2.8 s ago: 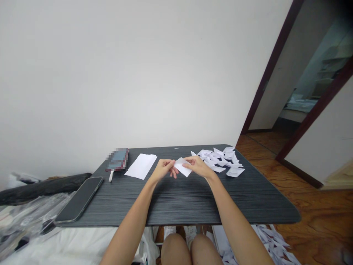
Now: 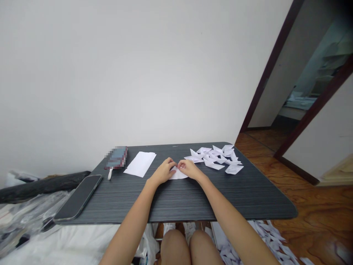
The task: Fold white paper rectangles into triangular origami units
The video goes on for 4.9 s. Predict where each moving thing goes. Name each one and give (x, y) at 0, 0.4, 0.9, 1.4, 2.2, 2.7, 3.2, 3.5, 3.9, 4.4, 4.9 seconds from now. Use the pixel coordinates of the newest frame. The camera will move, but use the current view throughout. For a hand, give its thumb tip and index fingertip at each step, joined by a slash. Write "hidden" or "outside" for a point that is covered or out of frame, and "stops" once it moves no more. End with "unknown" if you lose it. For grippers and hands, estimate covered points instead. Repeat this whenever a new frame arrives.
left hand: (176, 171)/(178, 167) (180, 178)/(181, 173) (180, 173)/(180, 172) (176, 175)/(181, 174) (171, 171)/(171, 170) (170, 178)/(176, 175) (187, 183)/(187, 172) (173, 178)/(175, 172) (181, 171)/(177, 166) (180, 172)/(176, 169) (177, 177)/(178, 179)
right hand: (181, 169)/(178, 169) (180, 168)/(179, 170) (182, 172)/(175, 169) (183, 173)/(178, 174) (185, 171)/(185, 171) (191, 176)/(184, 176) (186, 180)/(182, 176) (192, 178)/(189, 180) (183, 171)/(185, 171) (180, 174)/(182, 171) (185, 175)/(185, 177)

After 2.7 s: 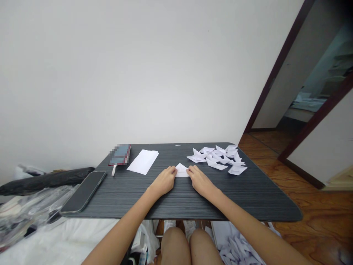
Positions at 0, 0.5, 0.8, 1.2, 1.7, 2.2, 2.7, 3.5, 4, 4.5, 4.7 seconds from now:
folded white paper: (181, 172) (179, 169) (181, 171) (182, 168) (182, 172) (183, 173) (182, 170) (182, 171) (179, 163) (178, 160) (177, 161)
left hand: (172, 176)/(178, 173) (189, 182)/(189, 171) (175, 176)/(177, 170) (183, 170)/(180, 164) (182, 171)/(179, 168) (179, 175)/(180, 177) (176, 171)/(178, 169) (171, 177)/(176, 175) (170, 164)/(169, 160) (171, 162)/(175, 163) (171, 161)/(175, 163)
right hand: (193, 175)/(186, 175) (188, 178)/(184, 174) (195, 177)/(191, 179) (186, 170)/(187, 169) (182, 173)/(184, 170) (188, 173)/(187, 176) (187, 170)/(185, 169) (193, 174)/(190, 176) (184, 165)/(182, 165) stops

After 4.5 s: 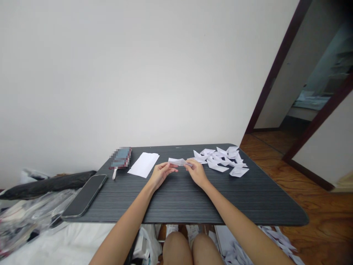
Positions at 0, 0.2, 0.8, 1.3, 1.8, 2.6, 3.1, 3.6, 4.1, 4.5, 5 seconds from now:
folded white paper: (178, 162) (177, 163) (179, 168) (180, 169) (178, 166) (181, 171) (181, 165) (181, 166) (181, 162) (178, 166) (179, 166)
left hand: (171, 164)/(175, 165) (171, 164)/(175, 166) (171, 166)/(174, 165) (172, 167)/(173, 166) (170, 168)/(170, 169) (181, 177)/(178, 178) (181, 170)/(179, 172) (178, 166)/(179, 168) (175, 163)/(177, 162) (179, 163)/(180, 165) (180, 165)/(181, 165)
right hand: (185, 164)/(183, 165) (185, 166)/(181, 166) (189, 163)/(186, 160) (189, 166)/(187, 164) (188, 167)/(188, 167) (188, 178)/(187, 181) (186, 169)/(187, 166) (182, 167)/(180, 167) (188, 162)/(183, 159) (184, 167)/(179, 162) (184, 164)/(181, 162)

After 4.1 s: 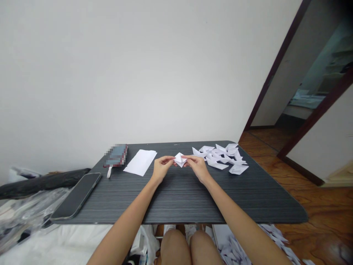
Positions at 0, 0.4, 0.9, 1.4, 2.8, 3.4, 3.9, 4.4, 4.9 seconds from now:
folded white paper: (180, 160) (177, 164) (178, 164) (179, 166) (179, 168) (182, 172) stops
left hand: (174, 160)/(176, 160) (178, 161)/(179, 163) (179, 163)/(180, 163) (179, 164)/(180, 164) (177, 161)/(180, 169) (182, 178)/(184, 172) (180, 173)/(183, 171) (182, 174)/(182, 173) (182, 175)/(182, 175)
right hand: (187, 160)/(182, 157) (183, 165)/(177, 159) (183, 162)/(180, 160) (185, 163)/(182, 160) (184, 162)/(181, 158) (191, 172)/(186, 167) (188, 169)/(186, 167) (190, 168)/(187, 167) (192, 170)/(188, 168)

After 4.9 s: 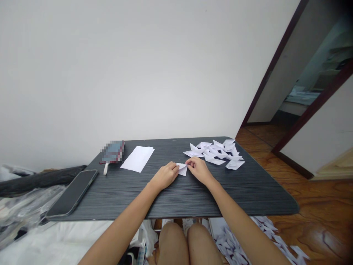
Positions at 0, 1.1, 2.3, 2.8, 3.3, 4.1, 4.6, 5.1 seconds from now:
left hand: (179, 172)/(179, 171) (178, 172)/(178, 174) (174, 173)/(183, 171) (176, 168)/(178, 163) (176, 168)/(178, 166) (177, 174)/(178, 174) (174, 170)/(175, 169) (181, 173)/(180, 173)
right hand: (190, 166)/(185, 164) (187, 169)/(184, 170) (185, 168)/(182, 170) (189, 170)/(188, 170) (180, 170)/(182, 167) (184, 172)/(182, 176) (182, 169)/(181, 168) (189, 163)/(185, 164)

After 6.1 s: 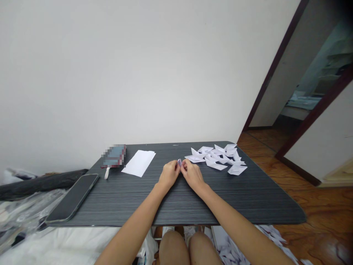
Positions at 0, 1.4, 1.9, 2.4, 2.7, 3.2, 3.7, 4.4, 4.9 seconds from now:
left hand: (179, 164)/(180, 167) (181, 165)/(183, 172) (185, 169)/(186, 163) (181, 166)/(182, 158) (177, 163)/(179, 154) (176, 167)/(182, 165) (180, 171)/(182, 167) (183, 176)/(183, 170) (183, 176)/(181, 171)
right hand: (182, 165)/(181, 165) (182, 165)/(183, 164) (184, 162)/(183, 165) (184, 164)/(181, 164) (186, 166)/(181, 165) (186, 170)/(182, 169) (183, 175)/(179, 168) (185, 172)/(184, 171) (187, 168)/(185, 168)

